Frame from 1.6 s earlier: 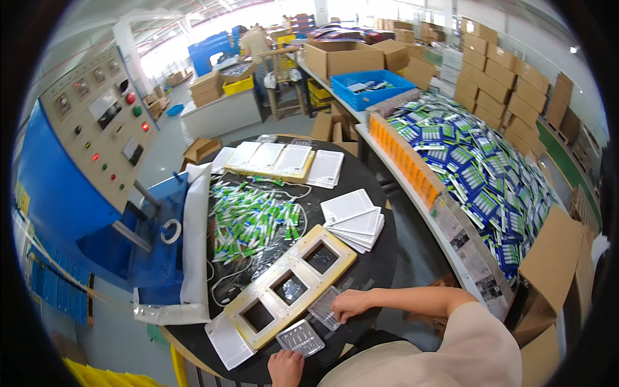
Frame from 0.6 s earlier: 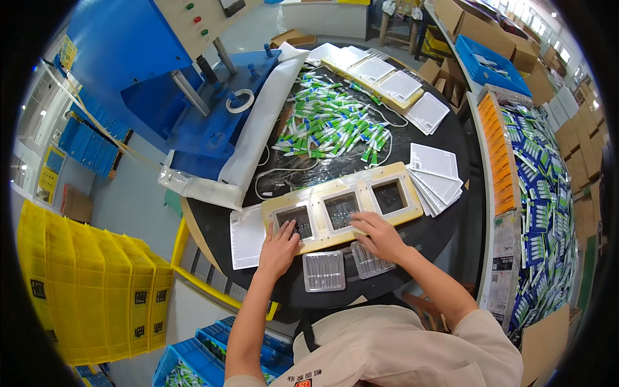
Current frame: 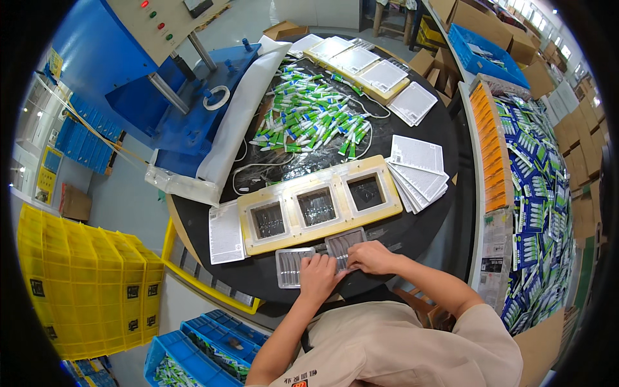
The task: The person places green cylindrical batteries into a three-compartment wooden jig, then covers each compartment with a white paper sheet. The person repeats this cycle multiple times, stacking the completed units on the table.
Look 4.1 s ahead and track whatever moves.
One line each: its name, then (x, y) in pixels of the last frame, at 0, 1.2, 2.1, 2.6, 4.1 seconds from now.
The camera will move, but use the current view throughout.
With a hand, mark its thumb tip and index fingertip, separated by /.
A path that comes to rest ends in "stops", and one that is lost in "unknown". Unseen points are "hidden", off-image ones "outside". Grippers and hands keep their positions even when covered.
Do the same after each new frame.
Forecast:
clear plastic blister tray: (345, 247) (368, 192) stops
green and white tube: hidden hidden (270, 199) (260, 214) (257, 216)
left hand: (346, 274)/(332, 267) (299, 161)/(302, 155) (255, 238)/(255, 226) (266, 241)/(265, 229) (273, 236)/(271, 225)
right hand: (354, 269)/(352, 266) (374, 216)/(370, 208) (295, 210)/(289, 201) (273, 236)/(269, 223) (294, 234)/(285, 224)

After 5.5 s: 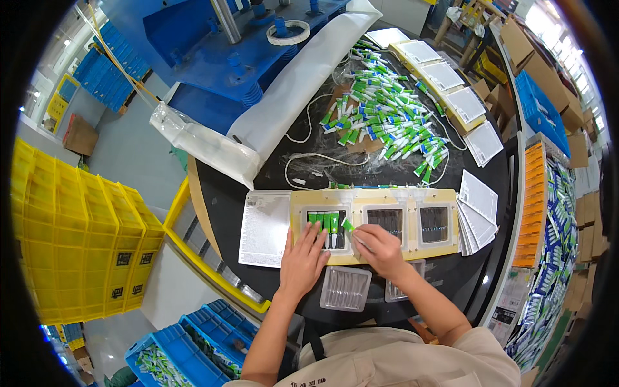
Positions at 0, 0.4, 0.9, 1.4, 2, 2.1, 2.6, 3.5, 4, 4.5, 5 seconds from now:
green and white tube: hidden hidden hidden (389, 174) (372, 223) stops
green and white tube: hidden hidden hidden hidden (365, 189) (389, 218) (380, 222) stops
green and white tube: hidden hidden hidden hidden (415, 171) (415, 168) (394, 225) (386, 222) stops
green and white tube: hidden hidden hidden hidden hidden hidden hidden hidden (421, 183) (392, 225) (392, 225)
left hand: (327, 253)/(324, 231) (329, 253)/(325, 230) (323, 186)/(321, 174) (355, 142)/(342, 138) (367, 192)/(375, 184) (375, 236)/(386, 227) (373, 247)/(382, 236) (370, 250)/(377, 234) (373, 258)/(380, 235) (375, 258)/(382, 233) (380, 260)/(387, 233)
right hand: (358, 235)/(358, 225) (340, 243)/(343, 231) (353, 146)/(362, 150) (383, 182)/(385, 171) (418, 171)/(429, 180) (418, 168)/(426, 174) (399, 246)/(394, 231) (401, 219)/(398, 205) (422, 198)/(423, 187) (408, 216)/(409, 203) (441, 172)/(440, 166)

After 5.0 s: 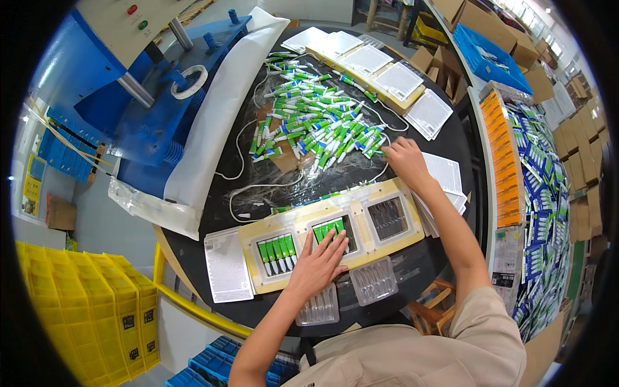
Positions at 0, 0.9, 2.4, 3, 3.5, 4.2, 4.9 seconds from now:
green and white tube: (384, 148) (347, 232) stops
green and white tube: hidden hidden (375, 161) (384, 213) (387, 217) stops
green and white tube: hidden hidden hidden hidden hidden (362, 204) (393, 212)
left hand: (346, 267)/(345, 239) (344, 265)/(343, 238) (386, 243)/(394, 230) (380, 248)/(378, 225) (341, 167)/(331, 161) (352, 210)/(348, 207) (384, 223)/(384, 214)
right hand: (386, 160)/(384, 154) (363, 224)/(363, 212) (382, 164)/(381, 159) (385, 224)/(387, 217) (377, 147)/(375, 145) (396, 224)/(399, 218) (403, 228)/(405, 217)

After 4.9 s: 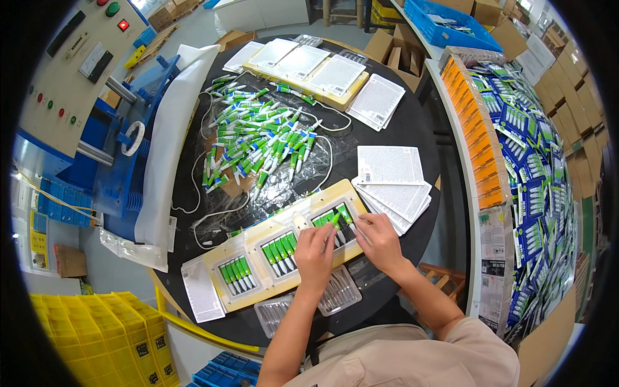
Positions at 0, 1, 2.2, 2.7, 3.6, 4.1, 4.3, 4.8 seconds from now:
white printed backing card: (202, 289) (202, 289) (204, 285) (239, 278) stops
white printed backing card: hidden hidden (386, 182) (280, 242) (290, 260) (288, 253) stops
white printed backing card: (390, 164) (390, 164) (398, 179) (293, 268) (345, 234) (340, 228) stops
left hand: (333, 232)/(329, 224) (346, 251)/(349, 236) (207, 313)/(205, 297) (253, 305)/(246, 289) (308, 277)/(305, 255) (306, 272)/(298, 252) (302, 273)/(295, 250) (272, 305)/(241, 280)
right hand: (359, 232)/(357, 222) (356, 227)/(353, 215) (430, 189)/(420, 177) (321, 282)/(309, 271) (353, 263)/(339, 251) (349, 259)/(330, 243) (342, 269)/(327, 244) (310, 283)/(284, 257)

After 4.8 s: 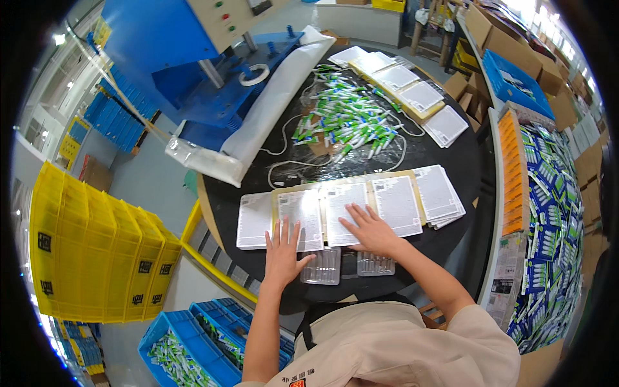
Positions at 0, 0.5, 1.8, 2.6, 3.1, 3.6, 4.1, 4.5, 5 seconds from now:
sealed blister pack with white back: hidden hidden (384, 58) (384, 58) (335, 223) (358, 220) (395, 204) (517, 179) hidden
sealed blister pack with white back: hidden hidden (404, 73) (404, 73) (404, 73) (359, 213) (395, 203) (507, 175) hidden
sealed blister pack with white back: (422, 96) (422, 96) (422, 96) (422, 96) (422, 96) (422, 96) (397, 201) (505, 174) hidden
clear plastic blister tray: hidden hidden hidden (421, 262) (421, 262) (421, 262) (421, 262) (421, 262) (398, 255)
left hand: (313, 257)/(297, 224) (317, 237)/(304, 208) (294, 241)/(297, 232) (263, 304)/(279, 296) (235, 258)/(247, 248) (221, 241)/(234, 235) (311, 281)/(306, 270) (313, 285)/(312, 278) (310, 280)/(307, 280)
right hand: (352, 249)/(341, 217) (335, 227)/(332, 198) (475, 184)/(473, 185) (447, 236)/(442, 220) (338, 256)/(323, 238) (366, 245)/(358, 229) (404, 236)/(397, 219) (521, 203)/(523, 200) (366, 281)/(365, 272)

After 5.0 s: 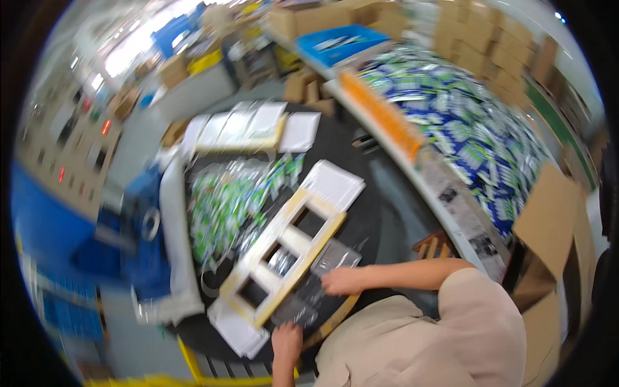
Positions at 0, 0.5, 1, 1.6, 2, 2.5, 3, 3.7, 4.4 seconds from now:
clear plastic blister tray: (295, 312) (290, 316) (287, 319) (251, 293) stops
clear plastic blister tray: (336, 261) (330, 265) (312, 281) (279, 260) stops
clear plastic blister tray: hidden hidden hidden (331, 275) (331, 275) (289, 242) (307, 222) (301, 223) (301, 223)
green and white tube: hidden hidden hidden hidden hidden hidden hidden (210, 266) (236, 301)
left hand: (301, 332)/(298, 333) (298, 335)/(297, 337) (291, 331)/(290, 329) (293, 320)/(280, 317) (313, 331)/(310, 330) (315, 328)/(308, 329) (277, 308)/(272, 310) (224, 268)/(217, 272) (237, 305)/(231, 305)
right hand: (341, 296)/(333, 291) (355, 277)/(351, 273) (337, 282)/(331, 281) (296, 271)/(293, 266) (296, 269)/(296, 268) (293, 257)/(293, 252) (323, 238)/(321, 232) (317, 233)/(307, 211) (231, 250)/(232, 247)

